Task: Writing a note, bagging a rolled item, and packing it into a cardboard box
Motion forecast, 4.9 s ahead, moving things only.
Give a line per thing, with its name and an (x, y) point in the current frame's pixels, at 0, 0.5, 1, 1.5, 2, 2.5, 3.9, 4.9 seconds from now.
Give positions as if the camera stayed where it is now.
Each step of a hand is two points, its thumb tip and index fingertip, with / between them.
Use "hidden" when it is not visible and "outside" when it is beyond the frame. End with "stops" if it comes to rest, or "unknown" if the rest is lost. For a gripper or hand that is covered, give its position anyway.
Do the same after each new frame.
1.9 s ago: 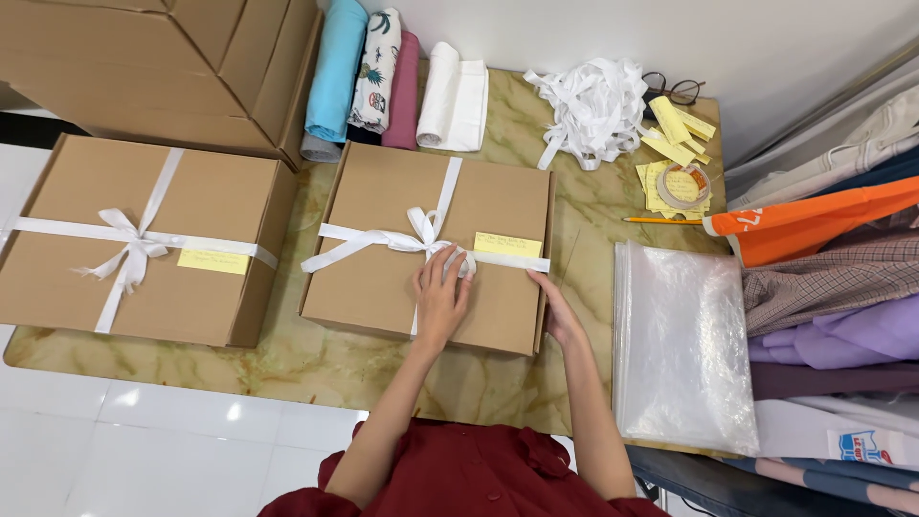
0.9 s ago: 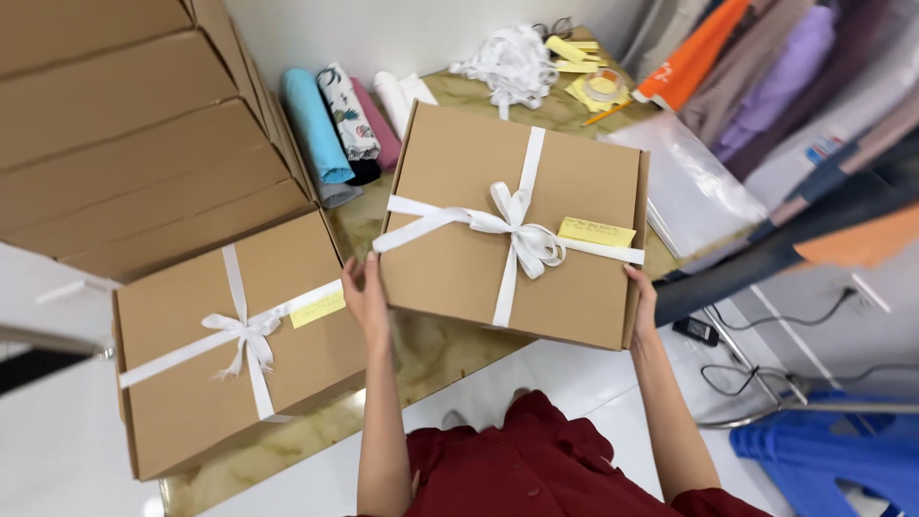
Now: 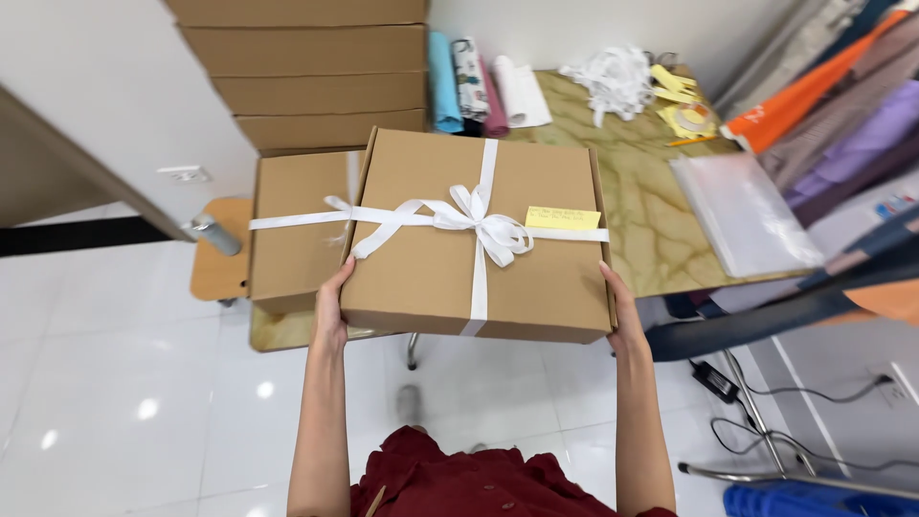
cardboard box with white ribbon bow and yellow note: (480, 230) (373, 202) (371, 198) (371, 202) (371, 202) (307, 223) stops
left hand: (360, 250)/(358, 249) (225, 228)/(236, 232) (226, 221)/(231, 228) (226, 239)/(236, 243) (236, 249)/(228, 250) (327, 270)/(330, 263) (628, 132)/(633, 136) (687, 157)/(690, 159)
right hand: (595, 259)/(587, 263) (463, 214)/(465, 212) (452, 204)/(458, 207) (451, 211)/(455, 214) (449, 208)/(457, 213) (532, 244)/(524, 234) (761, 218)/(760, 231) (704, 213)/(708, 215)

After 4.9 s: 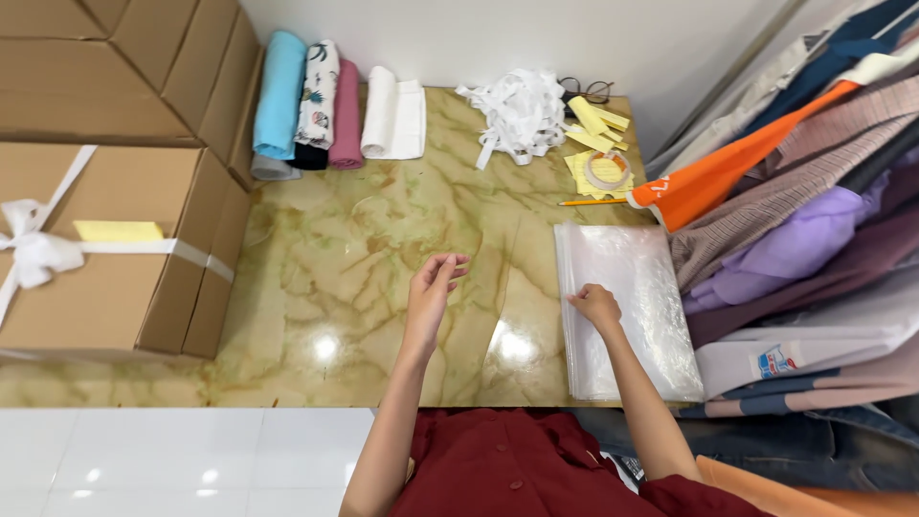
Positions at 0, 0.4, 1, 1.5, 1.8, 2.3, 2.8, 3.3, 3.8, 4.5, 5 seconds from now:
clear plastic bag: (627, 310) (554, 284) (401, 281) (339, 282) (314, 275) (330, 260) (315, 268) (344, 267) (345, 266) (358, 257) (370, 255)
left hand: (452, 258)/(465, 258) (476, 248)/(475, 244) (381, 266)/(384, 251) (279, 270)/(290, 263) (236, 275)/(246, 268) (271, 245)/(281, 239) (326, 258)/(335, 262) (300, 244)/(309, 251) (329, 259)/(320, 237) (351, 262)/(349, 243) (329, 226)/(312, 210)
right hand: (568, 298)/(577, 300) (533, 254)/(536, 254) (444, 262)/(449, 252) (386, 258)/(395, 252) (388, 251)/(396, 247) (391, 271)/(404, 266) (325, 262)/(318, 261) (415, 273)/(422, 251) (451, 270)/(462, 272) (374, 245)/(384, 223) (441, 234)/(458, 215)

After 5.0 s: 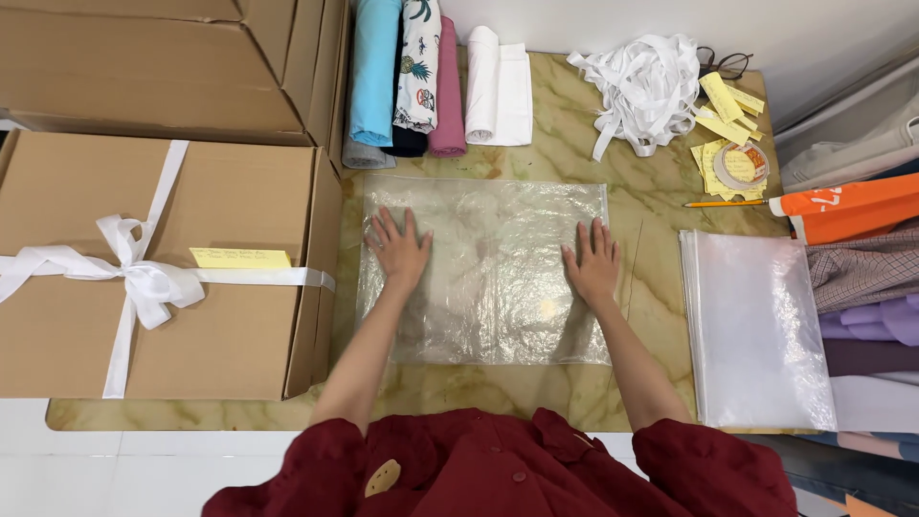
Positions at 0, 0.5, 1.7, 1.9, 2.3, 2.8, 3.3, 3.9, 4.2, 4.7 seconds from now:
clear plastic bag: (485, 271) (491, 283) (498, 297) stops
rolled white cloth: (495, 88) (497, 98) (553, 228) (561, 242) (569, 261) (557, 256) (539, 240) (541, 253) (514, 263) (519, 257)
left hand: (431, 232)/(409, 210) (502, 127)/(474, 108) (544, 268)/(528, 247) (555, 293)/(523, 263) (549, 319)/(523, 274) (541, 313)/(521, 244) (530, 293)/(501, 236) (548, 297)/(520, 241) (543, 276)/(503, 229) (529, 293)/(513, 237)
right hand: (562, 247)/(579, 223) (611, 221)/(607, 225) (579, 242)/(557, 232) (601, 247)/(573, 232) (623, 234)/(590, 208) (598, 227)/(574, 206) (561, 234)/(552, 218) (555, 229)/(539, 223) (551, 238)/(526, 246) (542, 241)/(514, 239)

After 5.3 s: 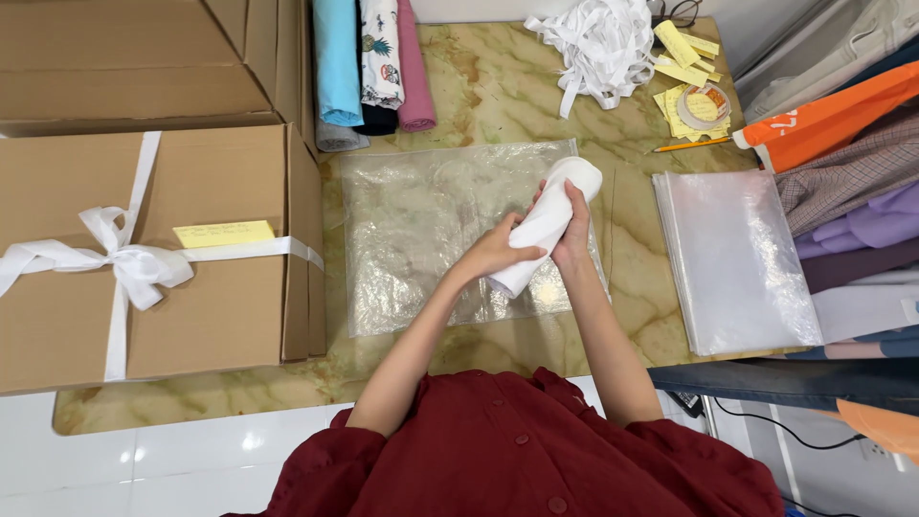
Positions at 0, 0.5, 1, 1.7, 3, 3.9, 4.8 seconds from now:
clear plastic bag: (471, 236) (471, 236) (462, 237) (457, 241) (456, 238) (450, 239) (448, 239)
rolled white cloth: (544, 227) (557, 225) (594, 247) (574, 259) (569, 266) (533, 270) (578, 256)
left hand: (550, 259)/(530, 226) (548, 276)/(532, 241) (496, 248)/(478, 224) (481, 268)/(462, 230) (482, 266)/(463, 228) (505, 231)/(504, 219) (488, 227)/(486, 223)
right hand: (562, 181)/(544, 183) (576, 182)/(566, 188) (583, 211)/(604, 213) (550, 232)/(580, 228) (535, 255)/(558, 239) (498, 269)/(507, 235) (533, 240)/(557, 235)

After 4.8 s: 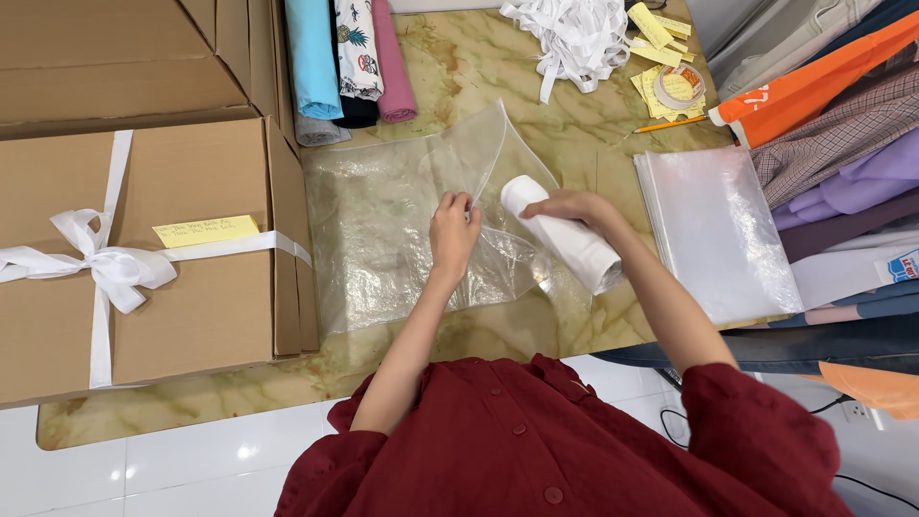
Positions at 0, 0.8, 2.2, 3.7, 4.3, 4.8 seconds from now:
rolled white cloth: (561, 234) (469, 200) (438, 218) (411, 217) (414, 218) (400, 219)
left hand: (472, 210)/(471, 207) (516, 205)/(515, 209) (452, 218)/(451, 230) (462, 228)/(453, 202) (483, 224)/(464, 211) (465, 230)/(439, 215)
right hand: (517, 220)/(541, 215) (444, 171)/(476, 172) (432, 214)/(451, 215) (525, 222)/(538, 218) (539, 204)/(555, 197) (536, 208)/(549, 196)

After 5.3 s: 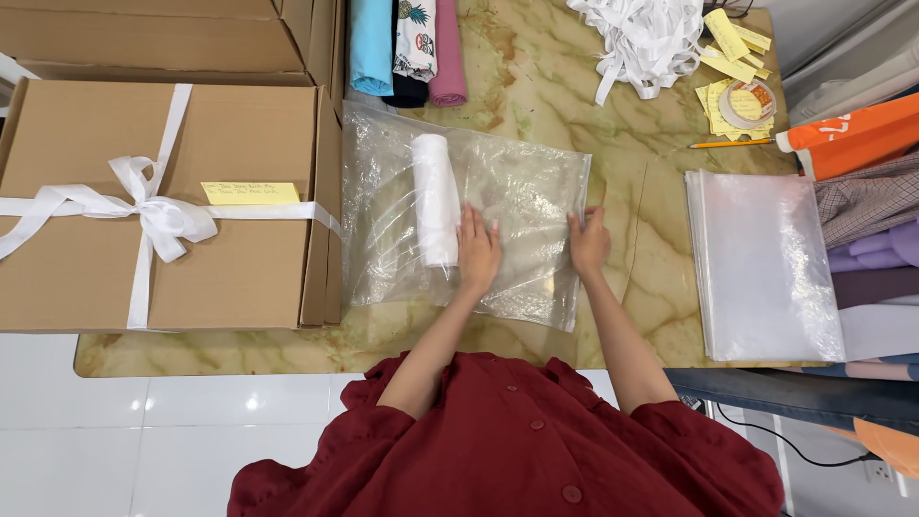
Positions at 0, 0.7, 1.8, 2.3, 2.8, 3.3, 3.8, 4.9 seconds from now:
clear plastic bag: (464, 218) (485, 225) (485, 207) (476, 208) stops
rolled white cloth: (437, 200) (454, 211) (441, 180) (427, 176) (408, 183) (399, 182) (395, 174) (383, 170)
left hand: (497, 223)/(478, 208) (516, 253)/(503, 235) (464, 234)/(462, 210) (469, 198)/(477, 176) (457, 194)/(452, 179) (478, 167)/(464, 145) (458, 184)/(439, 160) (436, 205)/(423, 184)
right hand: (571, 214)/(586, 213) (601, 207)/(603, 217) (595, 196)/(600, 208) (588, 208)/(589, 222) (591, 211)/(596, 221) (592, 199)/(597, 209) stops

